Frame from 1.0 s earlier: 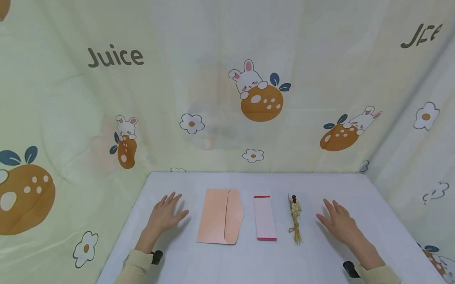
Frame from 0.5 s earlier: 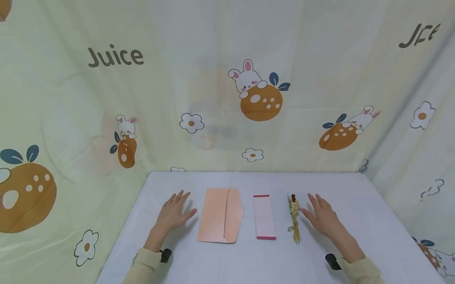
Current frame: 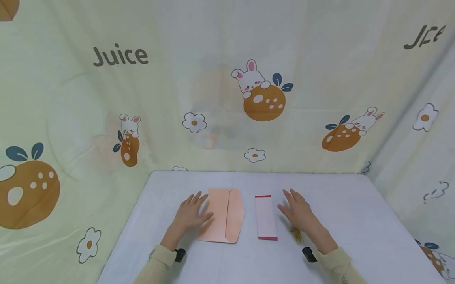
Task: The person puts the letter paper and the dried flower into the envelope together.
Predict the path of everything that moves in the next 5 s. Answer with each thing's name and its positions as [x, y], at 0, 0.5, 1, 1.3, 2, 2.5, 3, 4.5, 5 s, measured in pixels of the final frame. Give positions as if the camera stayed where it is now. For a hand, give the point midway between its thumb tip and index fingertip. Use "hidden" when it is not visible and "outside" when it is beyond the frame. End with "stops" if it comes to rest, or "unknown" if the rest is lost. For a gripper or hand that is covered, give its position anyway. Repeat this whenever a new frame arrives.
white letter paper with red edges: [266, 218] [266, 218] [266, 218] [266, 218] [266, 218] [266, 218] [266, 218] [242, 213] [227, 212]
left hand: [217, 202] [230, 205] [240, 209] [241, 212] [234, 215] stops
right hand: [287, 197] [257, 200] [241, 212] [242, 213] [242, 214] [253, 209] [276, 207] [255, 205] [238, 206]

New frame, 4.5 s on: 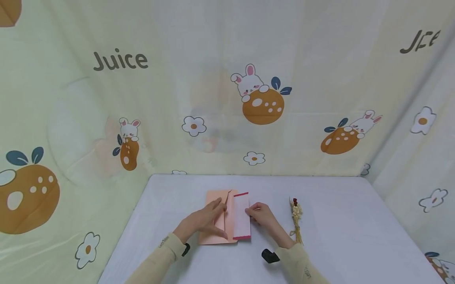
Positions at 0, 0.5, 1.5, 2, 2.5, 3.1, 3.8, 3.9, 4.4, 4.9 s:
white letter paper with red edges: [242, 216] [226, 216] hidden hidden hidden hidden hidden hidden hidden hidden
dried flower bouquet: [296, 219] [296, 219] [296, 219] [296, 219] [294, 220] [279, 216] [249, 214] [244, 215] [230, 217] [225, 217]
right hand: [255, 208] [238, 209] [272, 200] [304, 205] [299, 208] [287, 202] [258, 201] [253, 202] [239, 205] [234, 203]

